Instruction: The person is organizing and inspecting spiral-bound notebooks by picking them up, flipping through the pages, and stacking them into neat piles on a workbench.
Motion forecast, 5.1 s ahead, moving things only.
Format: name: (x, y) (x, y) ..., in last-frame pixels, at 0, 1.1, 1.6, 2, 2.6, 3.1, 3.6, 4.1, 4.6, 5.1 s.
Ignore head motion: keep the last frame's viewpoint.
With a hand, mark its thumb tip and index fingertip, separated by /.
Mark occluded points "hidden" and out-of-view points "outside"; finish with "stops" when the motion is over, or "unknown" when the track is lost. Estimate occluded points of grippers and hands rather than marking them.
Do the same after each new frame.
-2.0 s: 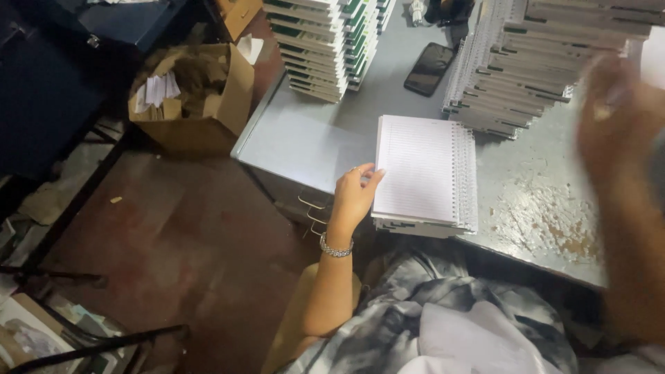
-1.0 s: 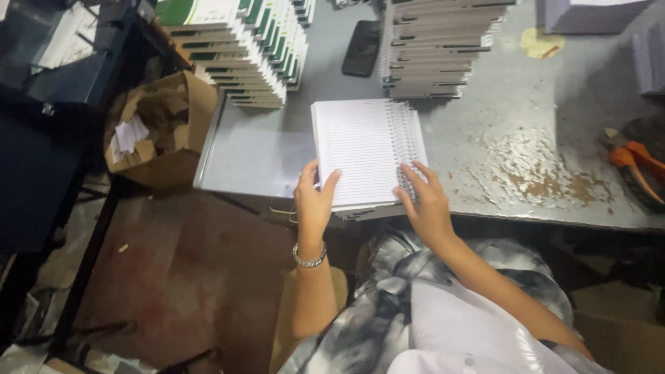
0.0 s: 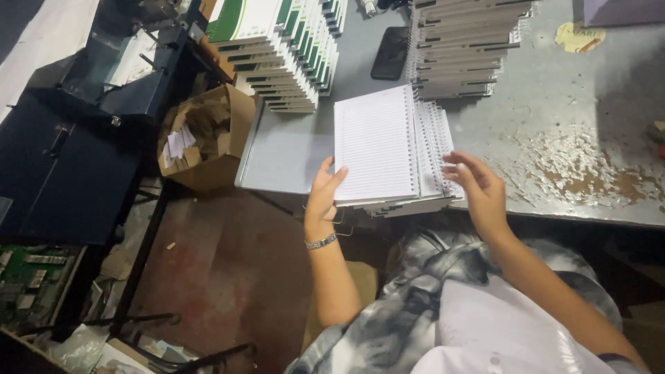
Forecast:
white lined spiral notebook: (375, 144) (536, 184) (588, 129) (537, 67) (545, 66) (562, 59) stops
stack of punched white sheets: (625, 10) (625, 10) (625, 10) (625, 10) (625, 10) (625, 10) outside stops
left hand: (346, 167)/(338, 154) (495, 199)/(494, 178) (532, 166)/(524, 153) (525, 183)/(524, 164) (527, 184)/(525, 171) (525, 181)/(523, 168) (535, 179)/(529, 162) (539, 178)/(535, 161) (599, 132)/(601, 113) outside
right hand: (456, 168)/(451, 151) (664, 211)/(594, 186) (601, 166)/(617, 160) (551, 91)/(568, 92) (559, 94)/(577, 99) (596, 79)/(634, 60) (625, 21)/outside (627, 10)/outside (631, 17)/outside (658, 18)/outside

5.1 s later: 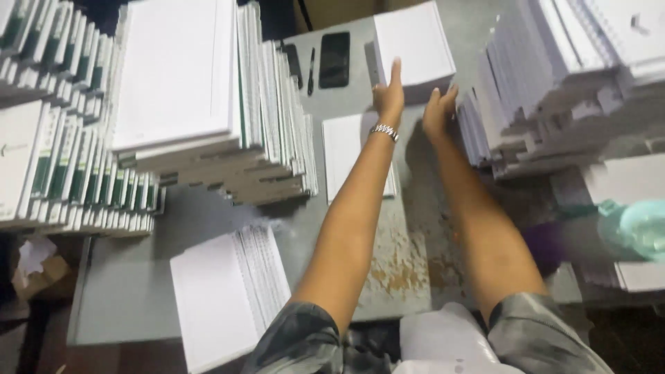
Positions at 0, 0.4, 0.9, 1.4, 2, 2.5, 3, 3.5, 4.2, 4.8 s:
stack of punched white sheets: (414, 50) (418, 50) (418, 45) (417, 46) (417, 45) (417, 43) (416, 41) (417, 42) (410, 46) (405, 72)
left hand: (398, 61)/(384, 85) (412, 77)/(392, 83) (410, 74)/(388, 80) (410, 74)/(391, 79) (410, 73)/(393, 79) (411, 72)/(397, 81) (413, 72)/(397, 80) (411, 71)/(395, 78) (366, 58)/(368, 85) (398, 64)/(378, 85)
right hand: (440, 91)/(457, 84) (448, 90)/(468, 82) (446, 40)/(453, 65) (434, 32)/(438, 54) (441, 37)/(453, 63) (437, 31)/(446, 57) (435, 35)/(446, 57) (431, 44)/(446, 60) (422, 53)/(434, 67) (411, 83)/(421, 100)

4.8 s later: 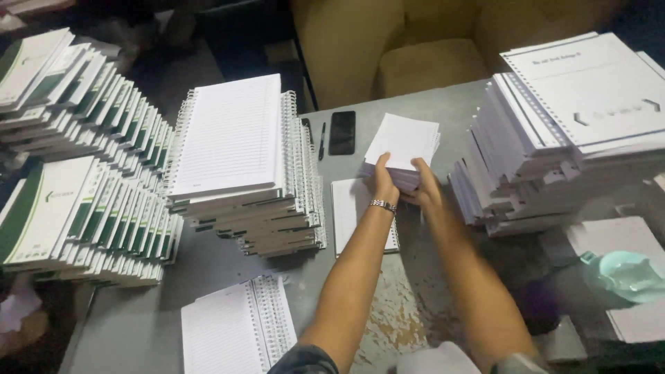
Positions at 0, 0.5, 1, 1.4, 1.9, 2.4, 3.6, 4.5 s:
stack of punched white sheets: (402, 148) (397, 234) outside outside outside (655, 271) hidden hidden
teal and purple water bottle: (592, 286) (592, 286) (592, 286) (592, 286) (576, 272) (535, 247) (524, 283) (524, 283)
white lined spiral notebook: (223, 335) (223, 335) (223, 335) (223, 335) (223, 335) (223, 335) (223, 335) (223, 361)
left hand: (397, 142)/(379, 156) (369, 232)/(361, 234) outside outside (599, 310)/(544, 247) (557, 284)/(520, 241) (364, 365)/(364, 346) outside
right hand: (407, 156)/(416, 169) (504, 256)/(440, 259) outside outside outside outside outside/(547, 366) outside

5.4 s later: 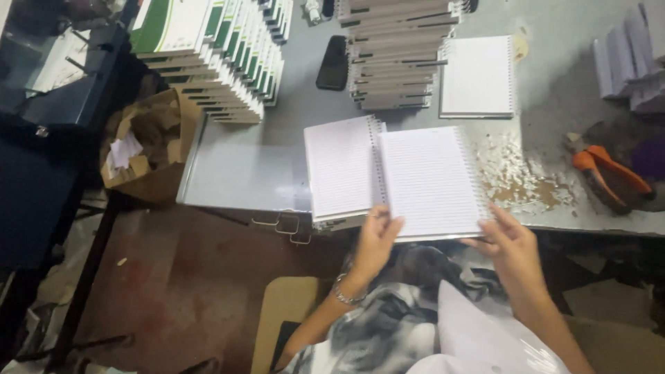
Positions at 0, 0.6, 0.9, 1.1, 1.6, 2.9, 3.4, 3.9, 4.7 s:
white lined spiral notebook: (432, 184) (476, 71) (465, 78) (472, 72) (476, 67) (468, 80) (468, 80) (468, 80) hidden
white lined spiral notebook: (344, 167) (344, 167) (344, 167) (344, 167) (344, 167) (310, 175) (407, 245) (442, 230) (467, 68)
left hand: (399, 218)/(392, 209) (432, 235)/(436, 226) (426, 234)/(431, 228) (427, 233)/(432, 228) (426, 237)/(431, 231) (277, 197)/(260, 191) (387, 212)/(377, 170) (435, 186)/(434, 146) (345, 187)/(333, 170)
right hand: (482, 224)/(488, 202) (500, 104)/(512, 90) (488, 103)/(500, 92) (496, 100)/(510, 87) (500, 97)/(513, 86) (383, 214)/(385, 190) (455, 231)/(444, 213) (500, 247)/(485, 219) (492, 90)/(503, 75)

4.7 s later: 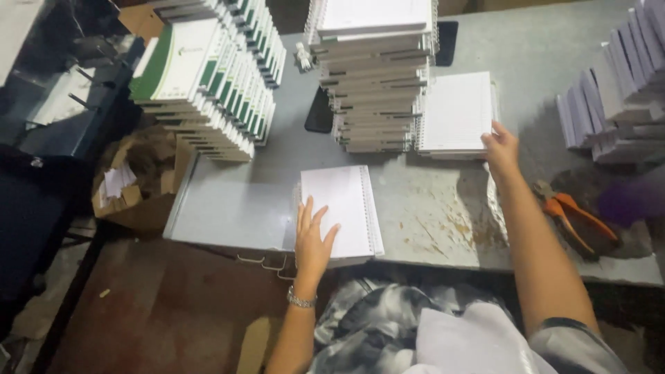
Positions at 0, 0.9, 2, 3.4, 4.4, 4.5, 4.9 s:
white lined spiral notebook: (338, 212) (338, 212) (378, 237) (459, 110) (460, 112) stops
left hand: (339, 228)/(327, 210) (340, 228)/(327, 209) (380, 284)/(386, 294) (354, 245)/(340, 223) (330, 247)/(318, 228) stops
right hand: (480, 133)/(489, 120) (430, 158)/(428, 133) (409, 254)/(420, 236) (481, 137)/(492, 127) (458, 152)/(460, 132) (455, 152)/(460, 134) (438, 177)/(444, 169)

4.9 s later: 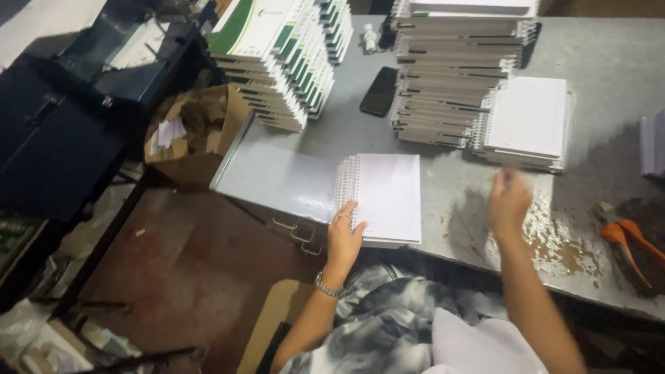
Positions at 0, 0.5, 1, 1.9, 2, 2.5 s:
white lined spiral notebook: (387, 197) (388, 202) (427, 225) (486, 283) (502, 253) (561, 107)
left hand: (365, 223)/(355, 201) (360, 219)/(350, 199) (385, 245)/(383, 232) (420, 214)/(433, 204) (397, 207)/(402, 191) (350, 223)/(339, 209)
right hand: (488, 174)/(495, 168) (414, 221)/(423, 212) (450, 258)/(458, 241) (543, 276)/(531, 267) (562, 261)/(555, 255) (567, 144)/(578, 149)

